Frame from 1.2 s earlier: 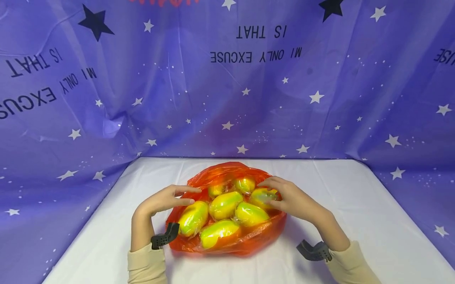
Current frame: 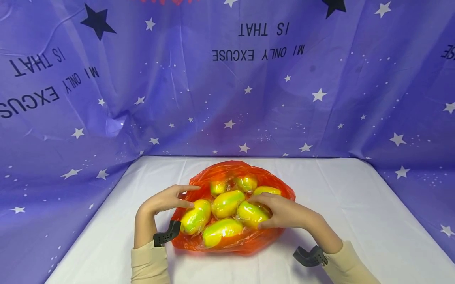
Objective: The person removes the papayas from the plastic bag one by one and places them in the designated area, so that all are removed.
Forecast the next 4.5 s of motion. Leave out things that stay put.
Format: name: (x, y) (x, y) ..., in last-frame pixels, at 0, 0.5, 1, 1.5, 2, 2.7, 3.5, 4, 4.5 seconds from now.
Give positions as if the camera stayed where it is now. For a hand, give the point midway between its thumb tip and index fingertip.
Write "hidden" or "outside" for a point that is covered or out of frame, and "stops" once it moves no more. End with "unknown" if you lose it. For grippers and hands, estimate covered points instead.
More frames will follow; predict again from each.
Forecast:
wrapped yellow-green papaya: (253, 214) (253, 214) (253, 211) (256, 203) (263, 195) (272, 186) (286, 174) (295, 174) (302, 174)
right hand: (252, 215) (251, 215) (251, 211) (253, 201) (260, 191) (270, 182) (286, 167) (296, 166) (302, 166)

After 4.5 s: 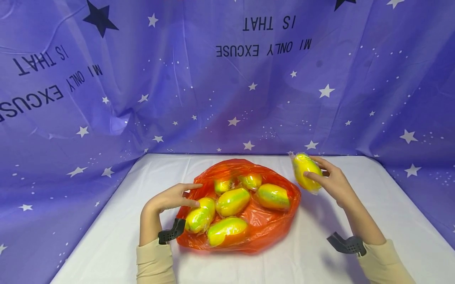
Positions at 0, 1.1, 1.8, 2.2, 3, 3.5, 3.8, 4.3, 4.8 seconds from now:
wrapped yellow-green papaya: (308, 173) (310, 181) (311, 183) stops
right hand: (308, 164) (310, 174) (310, 177) (310, 178) (311, 179) (312, 177) (314, 174) (315, 170) (307, 171)

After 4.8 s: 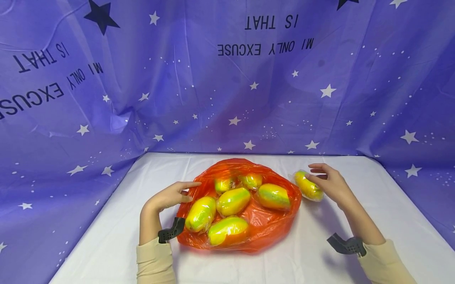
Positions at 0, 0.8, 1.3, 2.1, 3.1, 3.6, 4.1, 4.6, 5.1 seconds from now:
right hand: (308, 170) (279, 180) (272, 187) (271, 193) (270, 195) (269, 193) (268, 191) (268, 188) (273, 183)

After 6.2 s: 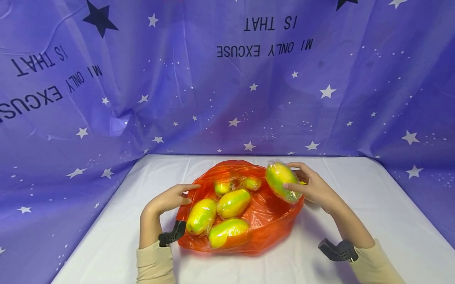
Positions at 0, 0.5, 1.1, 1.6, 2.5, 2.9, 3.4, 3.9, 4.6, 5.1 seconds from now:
wrapped yellow-green papaya: (284, 183) (288, 179) (296, 178) (305, 178) (325, 182) (331, 183) (339, 181) (339, 185) (337, 188) (336, 190)
right hand: (285, 176) (290, 173) (299, 170) (308, 171) (328, 174) (334, 174) (343, 173) (343, 177) (342, 179) (342, 183)

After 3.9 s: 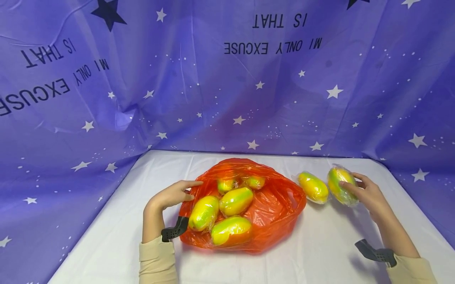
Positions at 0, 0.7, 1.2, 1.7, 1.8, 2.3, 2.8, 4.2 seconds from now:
right hand: (348, 178) (346, 181) (346, 184) (347, 185) (347, 185) (350, 185) (349, 179) (287, 180)

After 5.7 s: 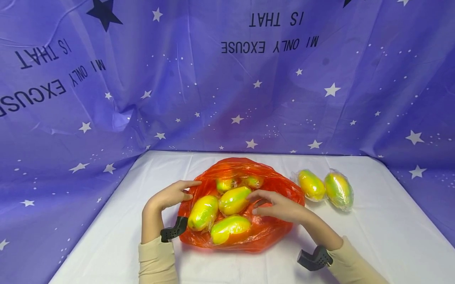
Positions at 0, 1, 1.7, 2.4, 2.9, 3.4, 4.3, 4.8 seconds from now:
wrapped yellow-green papaya: (230, 230) (230, 230) (230, 230) (232, 228) (237, 219) (245, 209) (266, 189) (279, 185)
right hand: (249, 207) (237, 223) (235, 226) (237, 222) (244, 212) (252, 203) (275, 186) (289, 181)

